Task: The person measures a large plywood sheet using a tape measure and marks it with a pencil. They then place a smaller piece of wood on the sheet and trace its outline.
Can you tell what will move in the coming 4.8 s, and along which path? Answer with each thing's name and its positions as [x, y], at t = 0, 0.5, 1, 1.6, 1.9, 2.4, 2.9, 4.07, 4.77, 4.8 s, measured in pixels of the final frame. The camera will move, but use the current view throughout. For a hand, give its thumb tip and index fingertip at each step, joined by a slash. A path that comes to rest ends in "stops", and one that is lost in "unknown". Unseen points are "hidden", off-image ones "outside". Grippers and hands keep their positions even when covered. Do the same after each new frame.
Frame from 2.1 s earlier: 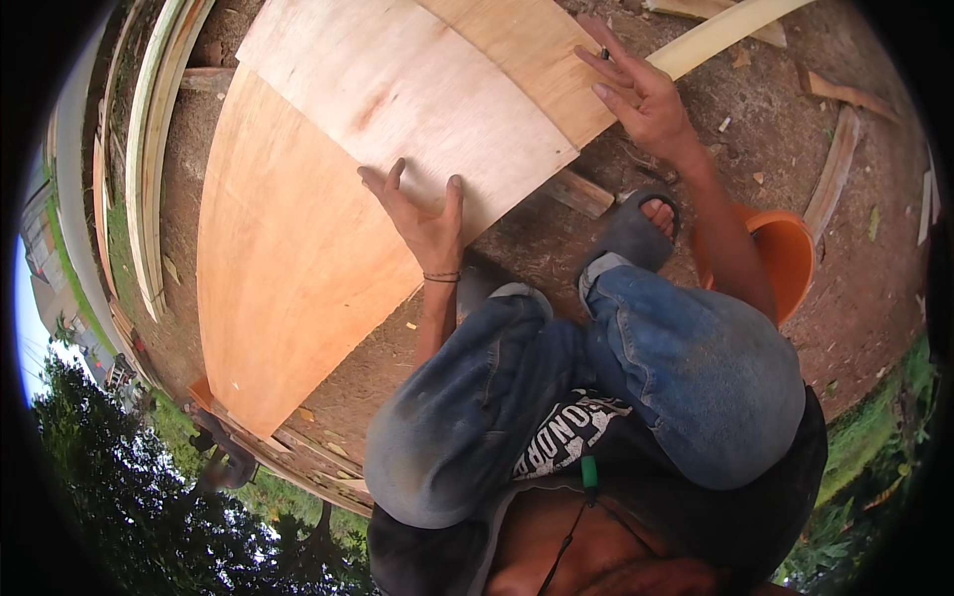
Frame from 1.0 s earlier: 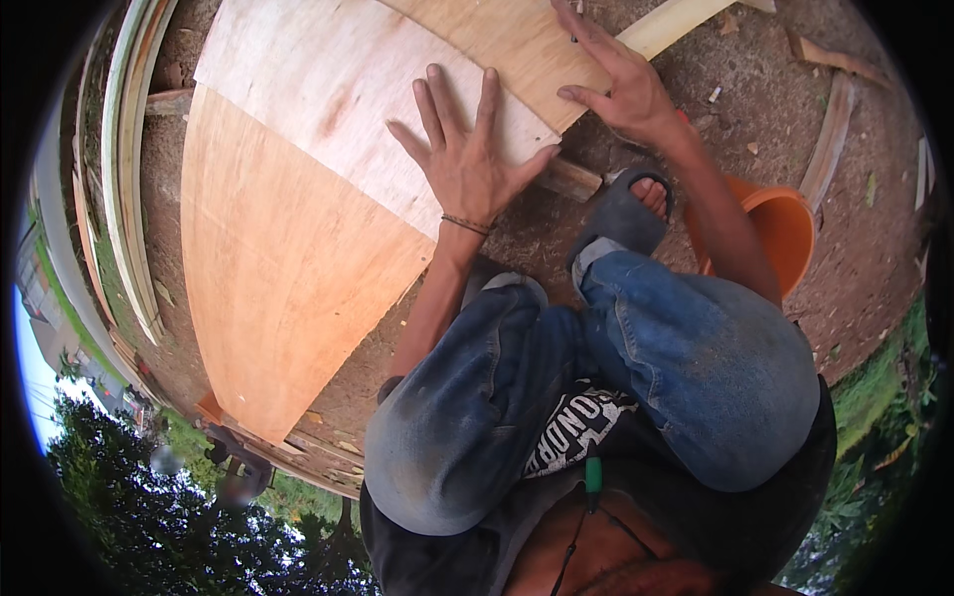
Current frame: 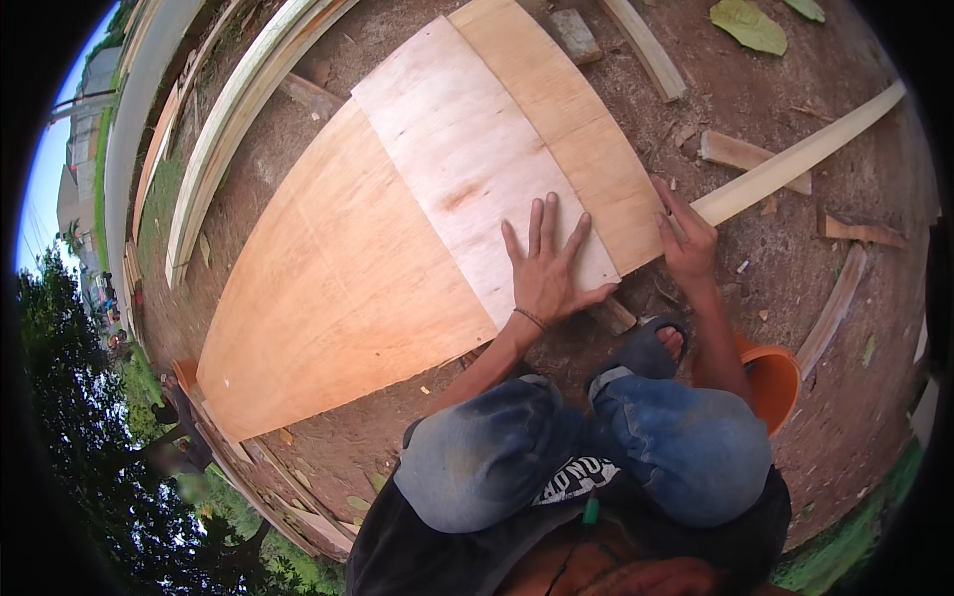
small pale plywood piece: [484, 176] [481, 190] [481, 189] [487, 184] [507, 182] [521, 185] [508, 191] [494, 183] [503, 176] [507, 175]
short dark pencil: [666, 213] [643, 248] [631, 266] [627, 269] [604, 216] [525, 72] hidden [650, 239] [469, 15] [477, 12]
left hand: [611, 288]/[586, 214] [618, 284]/[585, 211] [618, 282]/[582, 213] [621, 282]/[587, 218] [626, 285]/[593, 220] [628, 290]/[587, 231] [628, 293]/[583, 230] [623, 290]/[576, 227] [631, 292]/[586, 229] [632, 292]/[588, 228]
right hand: [660, 214]/[661, 179] [637, 254]/[635, 247] [634, 269]/[632, 262] [636, 268]/[626, 263] [611, 220]/[603, 216] [517, 78]/[514, 75] [449, 5]/[446, 1] [639, 236]/[631, 224] [466, 18]/[471, 15] [473, 18]/[479, 14]

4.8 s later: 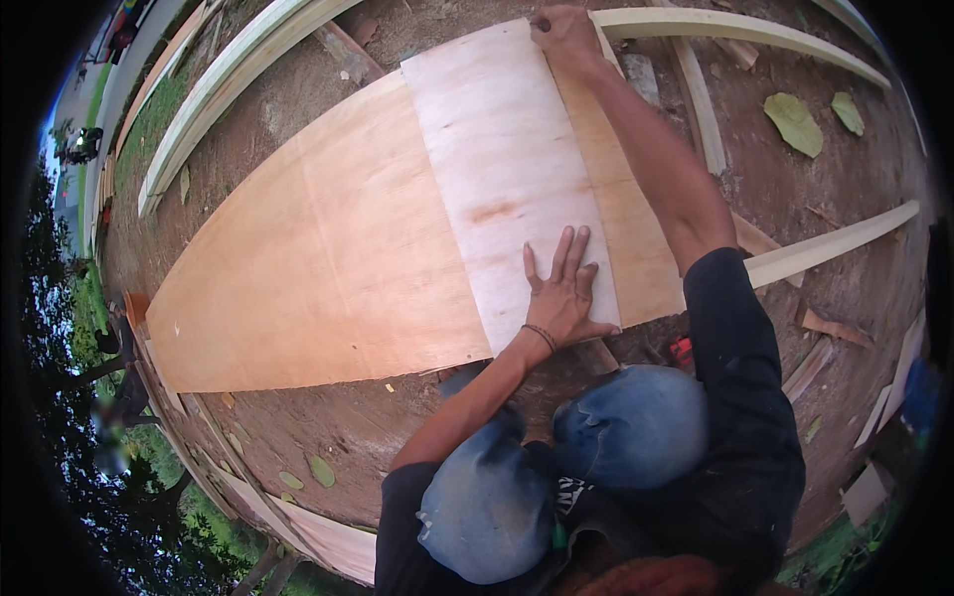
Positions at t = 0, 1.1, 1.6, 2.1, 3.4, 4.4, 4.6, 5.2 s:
small pale plywood piece: [511, 191] [389, 195] [409, 206] [443, 165] [784, 431] stops
short dark pencil: [540, 24] [642, 337] [525, 287] [568, 265] hidden hidden hidden hidden
left hand: [616, 336]/[588, 267] [443, 331]/[398, 292] [390, 294]/[359, 289] [440, 313]/[424, 266] [567, 330]/[578, 317] [574, 320]/[579, 313] [573, 324]/[567, 320] [584, 326]/[587, 310]
right hand: [535, 28]/[540, 26] [646, 343]/[649, 330] [526, 294]/[523, 289] [570, 275]/[568, 264] [684, 406]/[696, 397] [583, 355]/[601, 331] [584, 355]/[602, 330] [589, 364]/[609, 333]

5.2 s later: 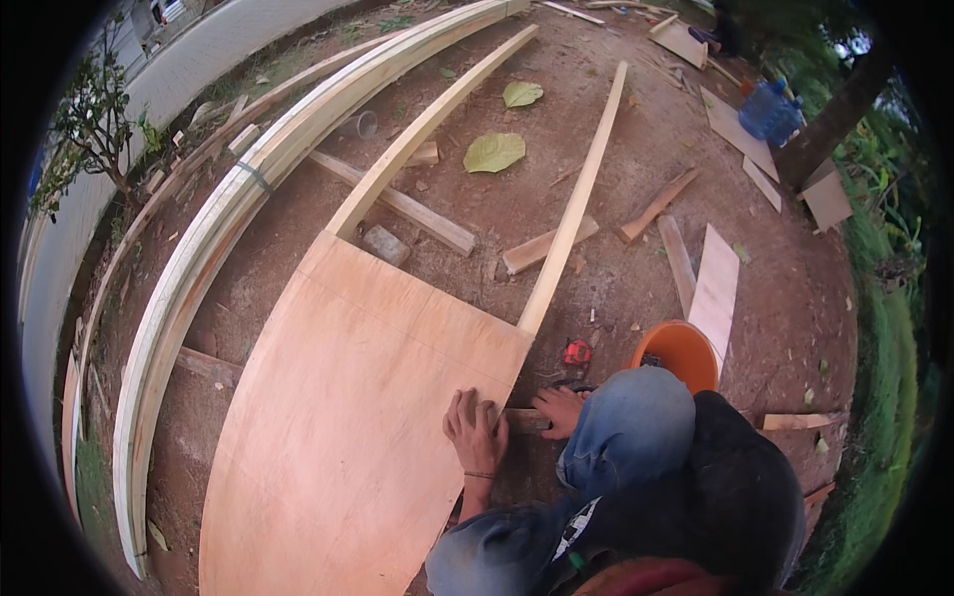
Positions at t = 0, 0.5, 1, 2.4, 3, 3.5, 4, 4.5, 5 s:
right hand: [545, 436]/[534, 406] [545, 434]/[538, 406] [548, 433]/[538, 405] [538, 437]/[531, 410] [539, 436]/[530, 409] [540, 396]/[536, 379] [600, 137]/[596, 139] [518, 285]/[528, 257] [527, 286]/[540, 249]

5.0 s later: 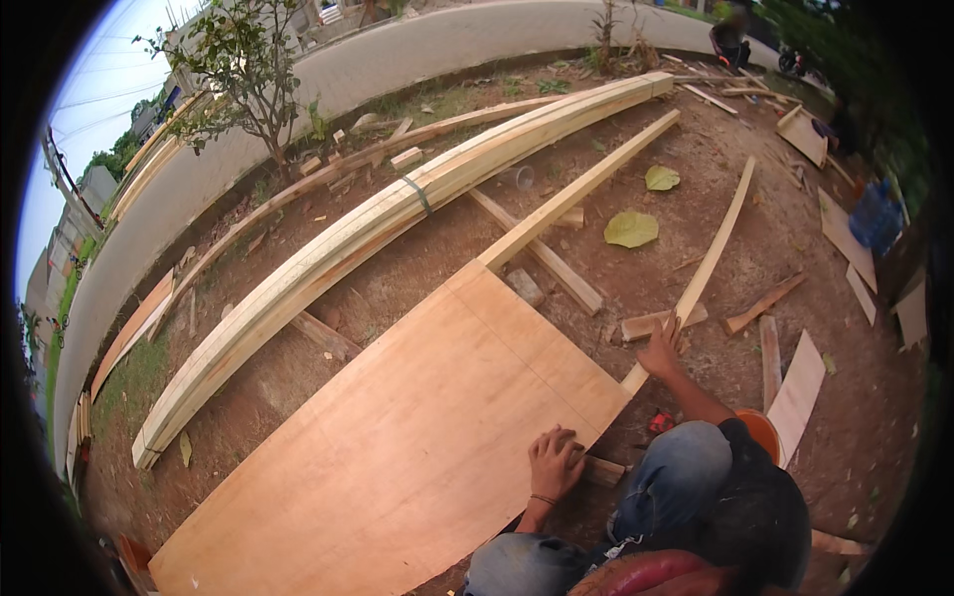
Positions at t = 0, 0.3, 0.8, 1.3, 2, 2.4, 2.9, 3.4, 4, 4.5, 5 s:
right hand: [639, 351]/[657, 320] [642, 344]/[672, 312] [639, 349]/[655, 323] [637, 349]/[650, 334] [637, 349]/[648, 338] [636, 349]/[647, 338] [631, 350]/[644, 341] [632, 347]/[642, 338] [634, 350]/[644, 342] [633, 351]/[642, 344] [631, 349]/[654, 322]

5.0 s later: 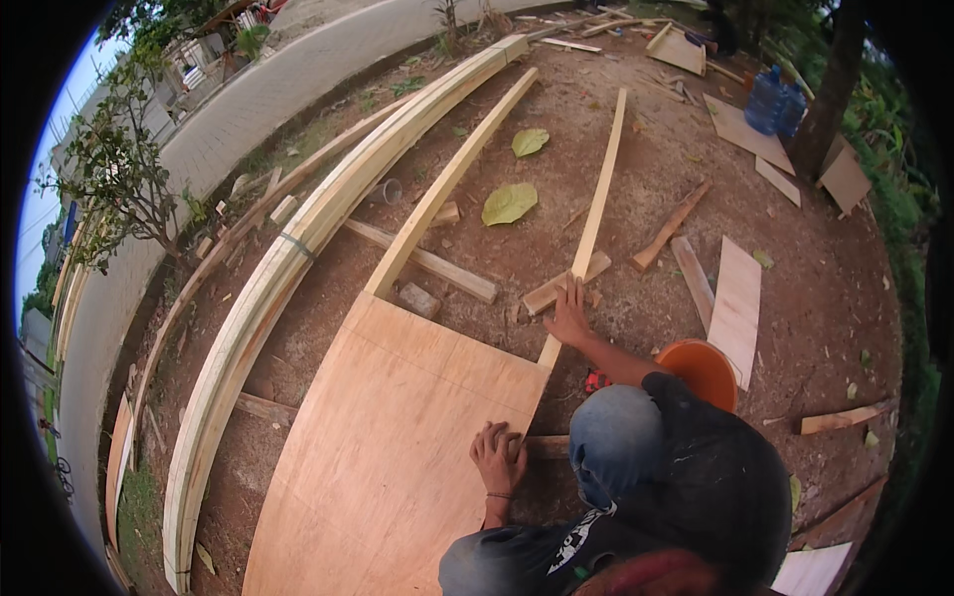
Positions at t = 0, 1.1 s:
left hand: [523, 445]/[518, 436] [523, 481]/[518, 441]

